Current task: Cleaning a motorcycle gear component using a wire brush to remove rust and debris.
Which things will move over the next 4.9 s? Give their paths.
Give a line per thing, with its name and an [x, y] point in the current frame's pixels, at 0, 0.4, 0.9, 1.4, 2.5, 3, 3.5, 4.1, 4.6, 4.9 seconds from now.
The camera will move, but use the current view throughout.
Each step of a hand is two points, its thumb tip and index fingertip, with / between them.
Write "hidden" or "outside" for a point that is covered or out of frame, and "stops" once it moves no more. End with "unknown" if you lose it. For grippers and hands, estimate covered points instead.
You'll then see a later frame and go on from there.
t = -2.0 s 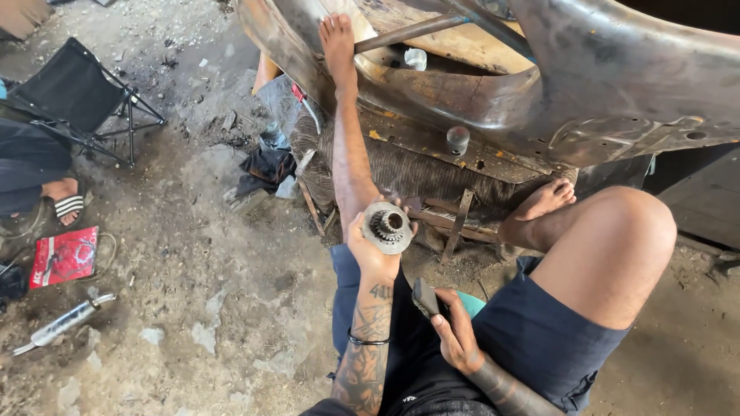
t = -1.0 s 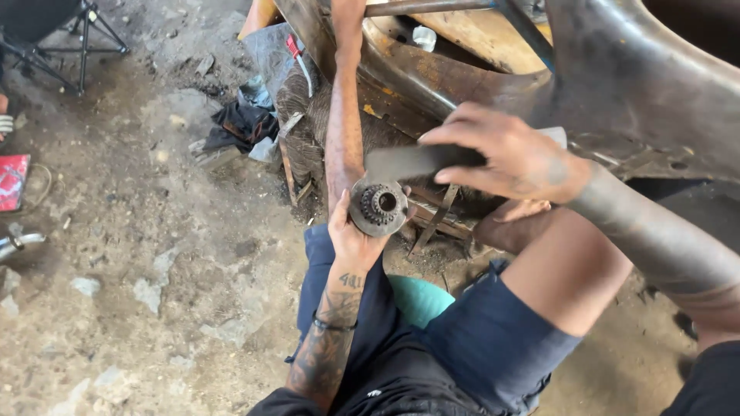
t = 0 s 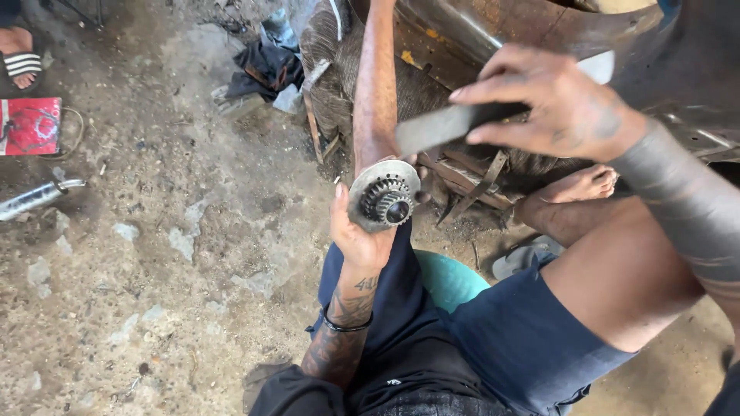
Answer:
round metal clutch gear: [385, 196] [381, 203] [395, 209] [380, 209] [405, 205] [418, 179] [406, 184] [411, 175] [428, 185] [430, 184]
wire brush: [491, 110] [459, 133] [438, 159] [498, 101] [433, 160] [481, 122] [462, 159] [462, 146] [462, 169] [464, 141]
left hand: [339, 183]/[395, 159] [311, 192]/[363, 149] [326, 185]/[383, 149] [395, 213]/[385, 188] [420, 206]/[409, 199] [433, 215]/[353, 136] [390, 198]/[376, 157] [387, 198]/[386, 149] [405, 203]/[409, 165] [407, 201]/[409, 172]
right hand: [474, 141]/[455, 96] [439, 157]/[419, 132] [420, 190]/[392, 154] [491, 119]/[474, 83] [405, 195]/[397, 132] [448, 157]/[431, 78] [437, 195]/[423, 106] [459, 170]/[423, 127] [461, 194]/[412, 161] [462, 164]/[427, 132]

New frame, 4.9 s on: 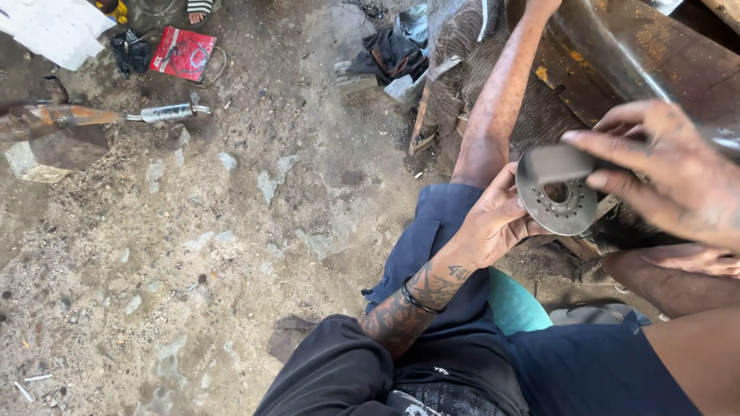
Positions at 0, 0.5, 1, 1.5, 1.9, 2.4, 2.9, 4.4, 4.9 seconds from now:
round metal clutch gear: [557, 191] [545, 180] [544, 179] [539, 175] [534, 172] [538, 179] [548, 182] [537, 181] [528, 192]
wire brush: [613, 158] [591, 184] [611, 160] [599, 189] [595, 194] [612, 172] [610, 192] [605, 193] [651, 184]
left hand: [527, 199]/[537, 174] [522, 196]/[526, 165] [520, 198]/[519, 166] [522, 203]/[511, 165] [515, 200]/[506, 157] [527, 210]/[513, 160] [530, 209]/[524, 164] [518, 202]/[515, 168] [512, 200]/[514, 163]
right hand: [598, 182]/[577, 139] [583, 206]/[554, 166] [602, 178]/[579, 139] [592, 211]/[557, 173] [583, 214]/[545, 177] [606, 190]/[574, 152] [593, 213]/[561, 174] [575, 211]/[545, 171] [629, 196]/[601, 157]

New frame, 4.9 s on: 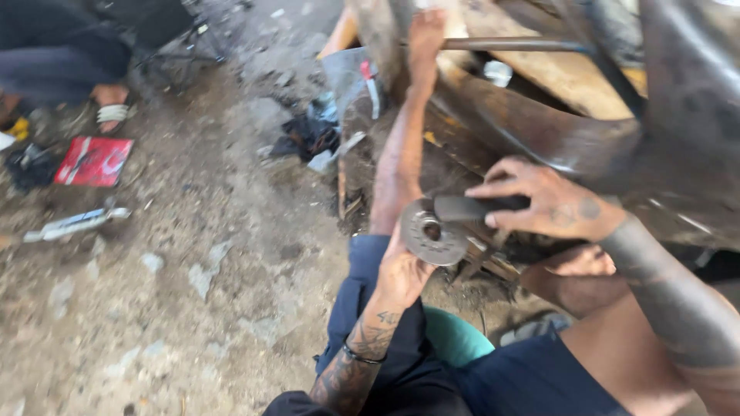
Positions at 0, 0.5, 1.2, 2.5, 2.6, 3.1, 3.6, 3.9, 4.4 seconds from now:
round metal clutch gear: [432, 231] [451, 222] [547, 137] [585, 140] [584, 140] [591, 133] [586, 135] [578, 145] [564, 131]
wire brush: [503, 208] [662, 176] [699, 157] [642, 137] [637, 139] [627, 150] [622, 147] [626, 144] [639, 143]
left hand: [420, 241]/[416, 209] [435, 234]/[448, 213] [531, 117]/[553, 106] [573, 146]/[574, 122] [570, 145]/[573, 122] [582, 137]/[585, 110] [579, 139]/[584, 113] [564, 143]/[575, 115] [543, 127]/[557, 106]
right hand: [491, 221]/[467, 194] [626, 178]/[623, 144] [675, 157]/[680, 131] [615, 142]/[609, 110] [617, 139]/[616, 106] [612, 140]/[611, 107] [605, 143]/[600, 113] [606, 146]/[598, 115] [607, 156]/[596, 117]

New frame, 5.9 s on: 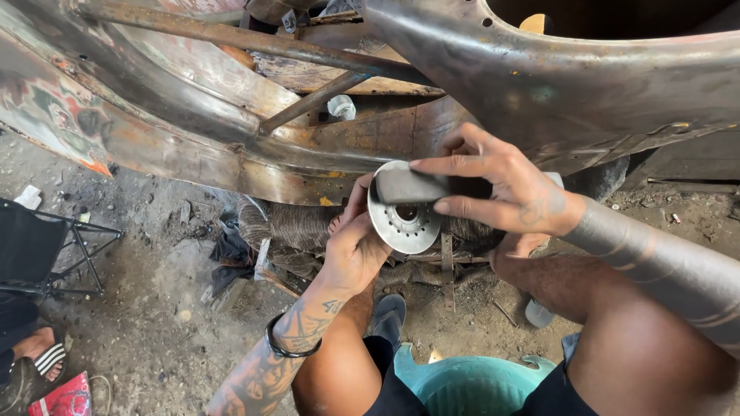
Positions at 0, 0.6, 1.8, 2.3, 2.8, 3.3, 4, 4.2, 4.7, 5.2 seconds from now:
round metal clutch gear: [405, 209] [410, 208] [400, 205] [396, 205] [394, 203] [383, 200] [386, 199] [378, 196] [383, 202] [376, 203]
wire brush: [462, 186] [456, 196] [463, 176] [467, 176] [470, 173] [470, 177] [473, 176] [473, 177] [480, 176] [476, 187]
left hand: [377, 213]/[381, 183] [386, 216]/[386, 182] [374, 220]/[373, 184] [372, 220]/[369, 183] [370, 220]/[368, 183] [360, 220]/[353, 182] [362, 221]/[351, 183] [358, 220]/[345, 182] [374, 238]/[350, 193] [376, 239]/[342, 196]
right hand: [442, 203]/[418, 158] [436, 214]/[407, 173] [435, 194]/[418, 153] [438, 193]/[420, 151] [439, 192]/[421, 148] [441, 195]/[423, 151] [444, 192]/[426, 151] [445, 194]/[425, 152] [448, 197]/[432, 155] [446, 208]/[426, 166]

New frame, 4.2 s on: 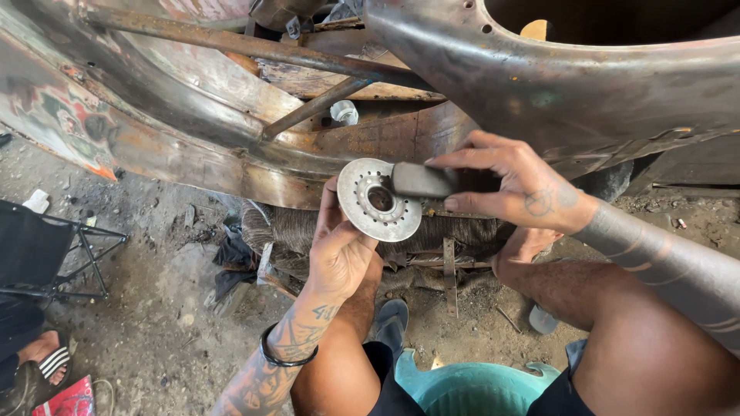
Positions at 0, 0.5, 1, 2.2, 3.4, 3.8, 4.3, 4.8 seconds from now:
round metal clutch gear: [379, 200] [384, 206] [377, 207] [375, 204] [337, 227] [352, 327] [422, 411] [422, 395]
wire brush: [474, 181] [481, 181] [477, 191] [476, 194] [531, 163] [531, 287] outside outside
left hand: [359, 224]/[347, 186] [375, 242]/[351, 197] [377, 243]/[343, 200] [377, 238]/[346, 196] [303, 226]/[332, 214] [324, 322]/[357, 309] [403, 394]/[425, 413] [415, 406]/[438, 391]
right hand: [446, 199]/[426, 156] [449, 201]/[433, 160] [447, 212]/[427, 170] [442, 216]/[420, 180] [501, 177]/[492, 133] [504, 312]/[481, 248] outside outside

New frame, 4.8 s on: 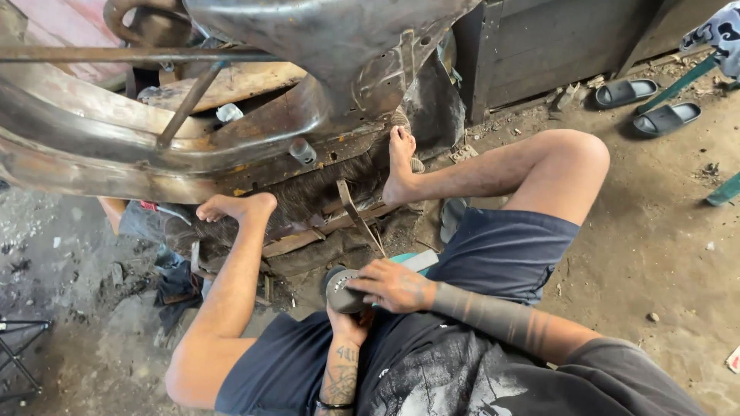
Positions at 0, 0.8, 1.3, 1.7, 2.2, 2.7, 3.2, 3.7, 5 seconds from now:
round metal clutch gear: [346, 290] [353, 291] [356, 291] [358, 291] stops
wire brush: [384, 277] [384, 263] [383, 275] [384, 266] [378, 271] [381, 258] [376, 271] [380, 267] [382, 268]
right hand: [361, 298]/[348, 280] [370, 283]/[357, 269] [368, 292]/[355, 281] [371, 285]/[359, 271] [369, 285]/[357, 275] [368, 274]/[358, 264] [368, 290]/[355, 281] [371, 284]/[358, 274] [370, 283]/[357, 274]

